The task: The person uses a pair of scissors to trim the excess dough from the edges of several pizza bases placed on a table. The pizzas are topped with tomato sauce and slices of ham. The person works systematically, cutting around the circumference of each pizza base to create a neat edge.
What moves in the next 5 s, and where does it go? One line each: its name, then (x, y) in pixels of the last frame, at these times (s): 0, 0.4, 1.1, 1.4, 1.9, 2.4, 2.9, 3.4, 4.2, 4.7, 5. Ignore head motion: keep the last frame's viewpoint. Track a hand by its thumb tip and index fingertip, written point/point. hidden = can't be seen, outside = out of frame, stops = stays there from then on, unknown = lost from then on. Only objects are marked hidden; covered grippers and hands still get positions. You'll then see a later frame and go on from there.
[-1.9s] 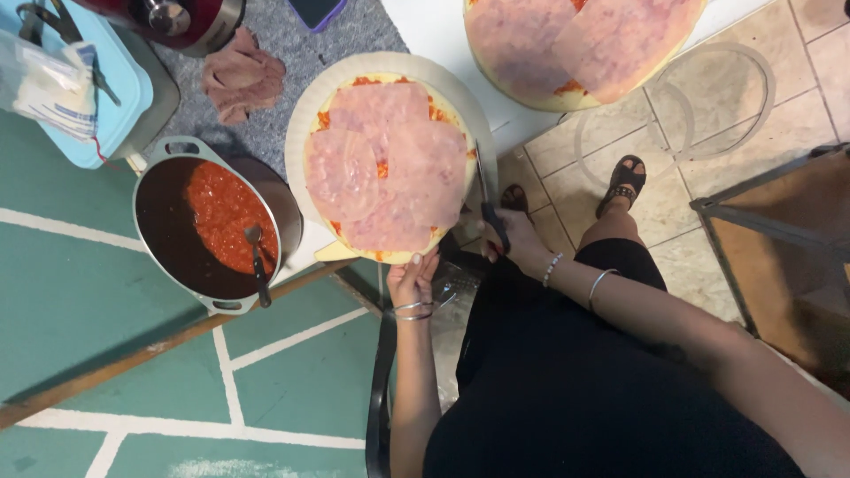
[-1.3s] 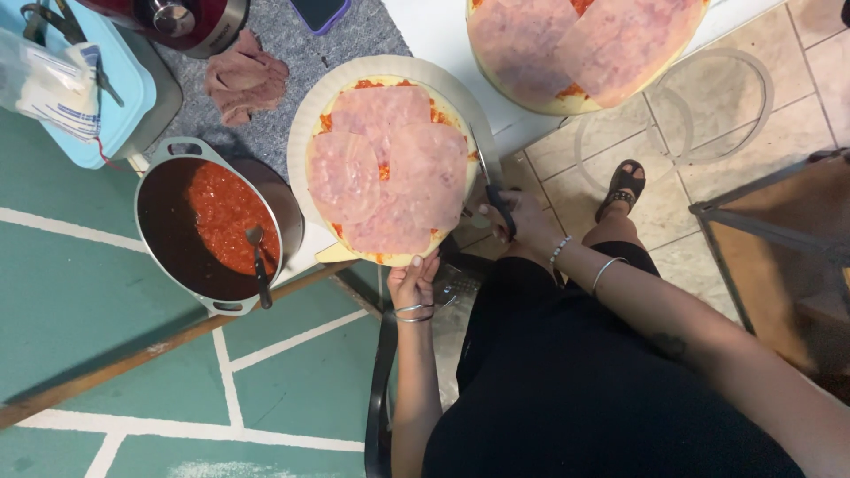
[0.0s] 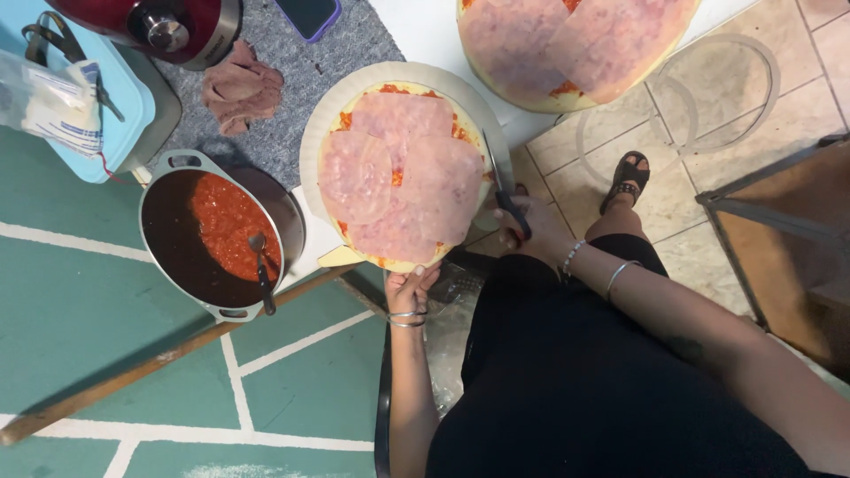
black-handled scissors: (502, 194) (499, 188) (502, 190) (499, 187) (498, 198) (499, 190) (495, 206) (499, 203) (487, 189) (485, 166) (487, 169)
left hand: (423, 266)/(417, 251) (420, 268)/(415, 255) (407, 272)/(402, 258) (402, 275)/(400, 262) (384, 277)/(382, 264) (384, 278)/(382, 266) (370, 265)/(370, 252) (464, 234)/(452, 223) (453, 234)/(450, 229) stops
right hand: (491, 213)/(500, 222) (488, 204)/(498, 211) (493, 208)/(500, 199) (485, 200)/(490, 206) (491, 219)/(499, 221) (487, 211)/(496, 213) (481, 221)/(489, 233) (486, 222)/(492, 228) (478, 204)/(491, 216) (476, 188)/(486, 195) (479, 192)/(487, 197)

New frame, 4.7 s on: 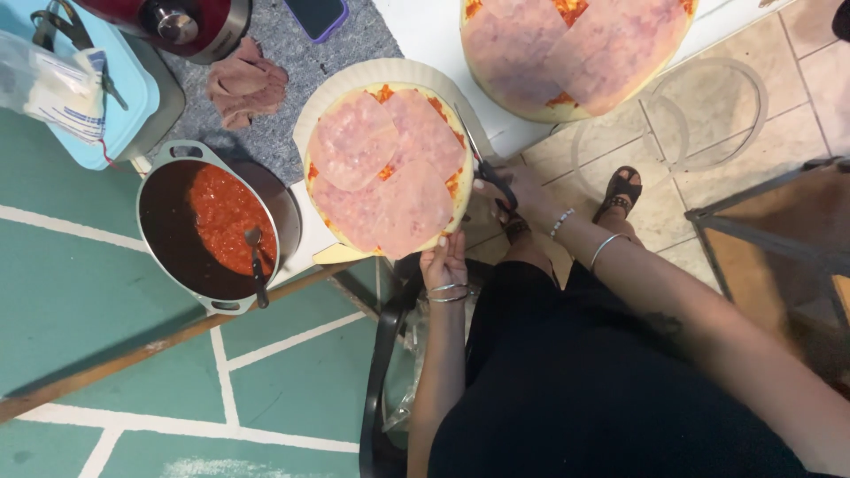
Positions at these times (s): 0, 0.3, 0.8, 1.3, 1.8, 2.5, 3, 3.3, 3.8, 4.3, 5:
black-handled scissors: (482, 167) (484, 170) (500, 194) (502, 201) (500, 178) (506, 202) (494, 187) (500, 209) (486, 213) (486, 192) (490, 178)
ham pizza on a paper plate: (388, 169) (388, 170) (407, 179) (404, 179) (403, 180) (404, 189) (399, 188) (395, 188) stops
left hand: (444, 237)/(441, 229) (444, 238)/(441, 230) (447, 258)/(442, 252) (443, 260)/(438, 252) (444, 259)/(439, 251) (429, 273)/(426, 264) (427, 271)/(423, 262) (403, 274)/(396, 265) (436, 260)/(427, 245) stops
right hand: (472, 188)/(482, 196) (475, 192)/(483, 198) (491, 209)/(500, 217) (488, 216)/(496, 217) (489, 195)/(504, 210) (494, 221)/(507, 230) (484, 205)/(496, 212) (500, 227)/(504, 223) (474, 229)/(482, 242) (477, 210)/(489, 218) (484, 195)/(503, 206)

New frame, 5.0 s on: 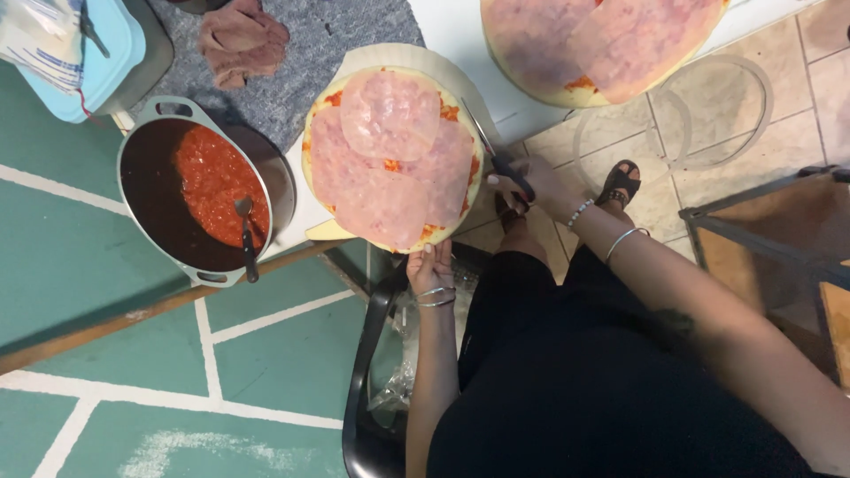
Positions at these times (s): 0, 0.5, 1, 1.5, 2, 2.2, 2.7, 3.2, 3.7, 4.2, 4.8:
black-handled scissors: (497, 161) (496, 162) (510, 194) (505, 176) (509, 190) (506, 169) (506, 196) (496, 208) (488, 184) (489, 179) (498, 161)
left hand: (429, 244)/(424, 233) (428, 243)/(423, 231) (415, 246)/(410, 233) (416, 243)/(411, 230) (413, 248)/(408, 234) (413, 247)/(409, 234) (395, 253)/(389, 238) (440, 251)/(429, 229) (439, 244)/(432, 229) stops
right hand: (490, 178)/(508, 191) (492, 181)/(511, 191) (515, 200)/(519, 212) (493, 194)/(503, 202) (496, 198)/(505, 218) (489, 184)/(499, 197) (497, 217)/(508, 223) (480, 225)/(490, 236) (470, 201)/(478, 219) (478, 197)/(484, 206) (487, 179)/(502, 191)

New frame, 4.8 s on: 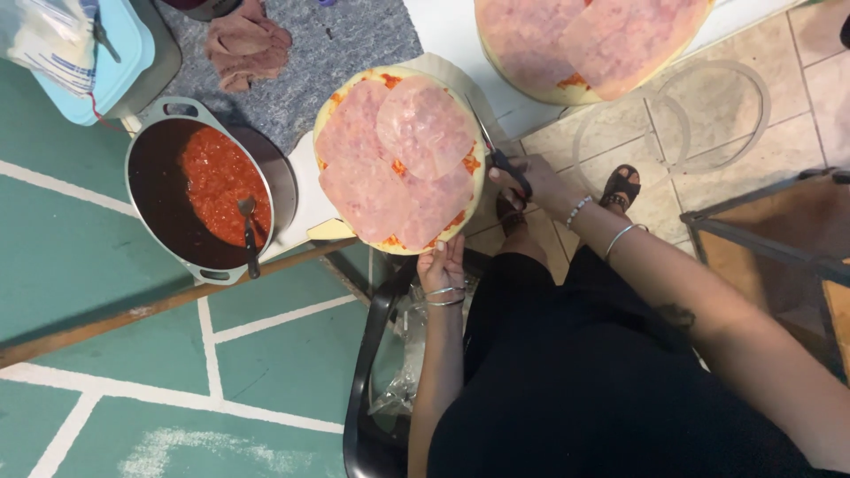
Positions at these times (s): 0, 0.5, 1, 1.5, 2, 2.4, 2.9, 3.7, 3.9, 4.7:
black-handled scissors: (497, 157) (508, 197) (495, 179) (497, 182) (499, 164) (496, 179) (487, 176) (495, 178) (502, 200) (498, 183)
left hand: (442, 241)/(438, 228) (409, 246)/(401, 230) (407, 242)/(402, 228) (403, 242)/(399, 229) (405, 244)/(401, 232) (388, 245)/(384, 232) (419, 239)/(407, 222) (410, 247)/(400, 231) (405, 257)/(395, 240) (402, 260)/(394, 243)
right hand: (486, 174)/(501, 185) (497, 219)/(496, 210) (479, 198)/(489, 211) (485, 198)/(497, 210) (488, 181)/(502, 193) (486, 196)/(494, 205) (476, 190)/(483, 200) (481, 194)/(502, 208) (490, 217)/(499, 218) (485, 196)/(503, 210)

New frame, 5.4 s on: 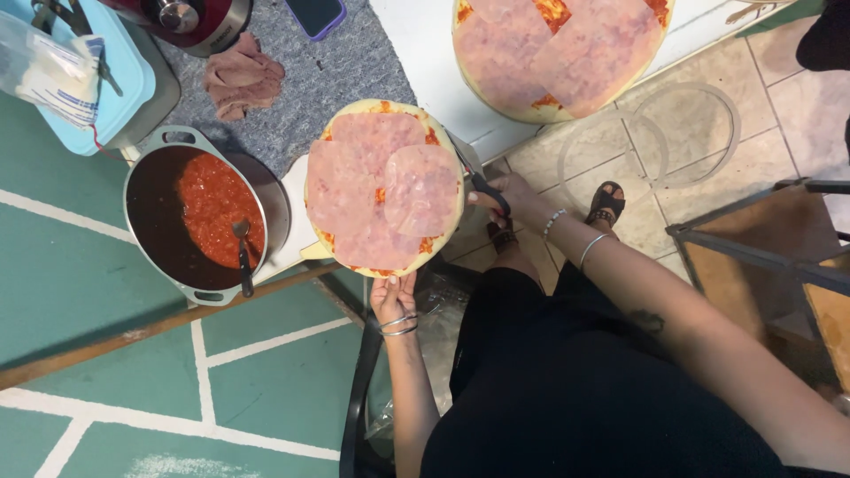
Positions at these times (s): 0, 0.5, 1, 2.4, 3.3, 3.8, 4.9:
black-handled scissors: (478, 182) (484, 189) (477, 183) (402, 80) (426, 53) outside outside
ham pizza on a paper plate: (384, 189) (384, 191) (384, 193) (388, 187) (349, 147) stops
ham pizza: (559, 29) (559, 29) (559, 29) (559, 29) (559, 29) (559, 29) (513, 13)
left hand: (394, 274)/(386, 257) (389, 275)/(380, 259) (387, 273)/(378, 258) (364, 271)/(351, 257) (326, 243)/(329, 235) (486, 141)/(465, 130) (462, 124)/(445, 115)
right hand: (465, 199)/(492, 211) (472, 208)/(494, 216) (465, 202)/(483, 209) (387, 116)/(393, 103) (414, 97)/(424, 47) (676, 13)/outside (629, 8)/outside

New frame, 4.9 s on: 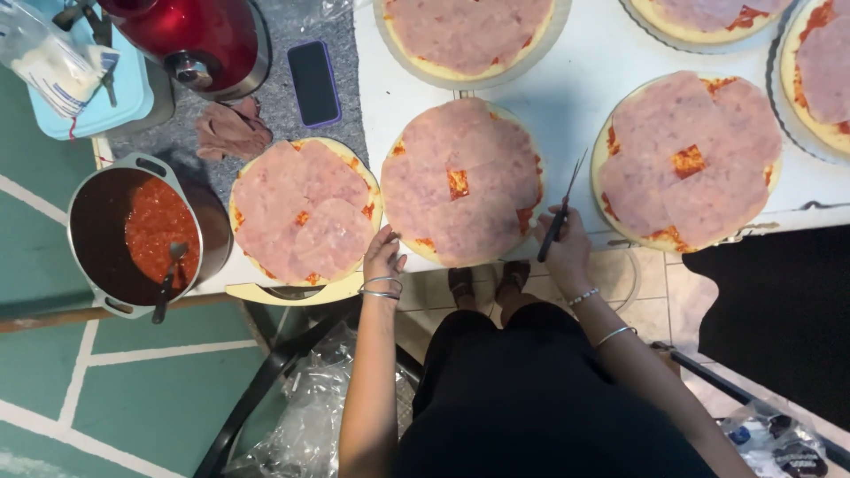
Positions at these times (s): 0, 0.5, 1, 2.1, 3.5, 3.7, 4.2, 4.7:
black-handled scissors: (562, 210) (570, 221) (820, 201) (814, 187) outside outside outside outside
ham pizza: (688, 162) (688, 162) (688, 162) (641, 150) (649, 146) stops
ham pizza on a paper plate: (822, 73) (822, 73) (822, 73) (822, 73) (814, 163) (815, 163) (788, 163) (823, 161)
left hand: (397, 243)/(389, 227) (403, 250)/(391, 237) (572, 273)/(569, 257) (581, 233)/(566, 222) outside/(829, 256) outside (847, 267)/(816, 254) outside
right hand: (533, 223)/(550, 210) (541, 235)/(562, 216) (780, 197)/(816, 187) (779, 198)/(796, 178) outside outside outside outside

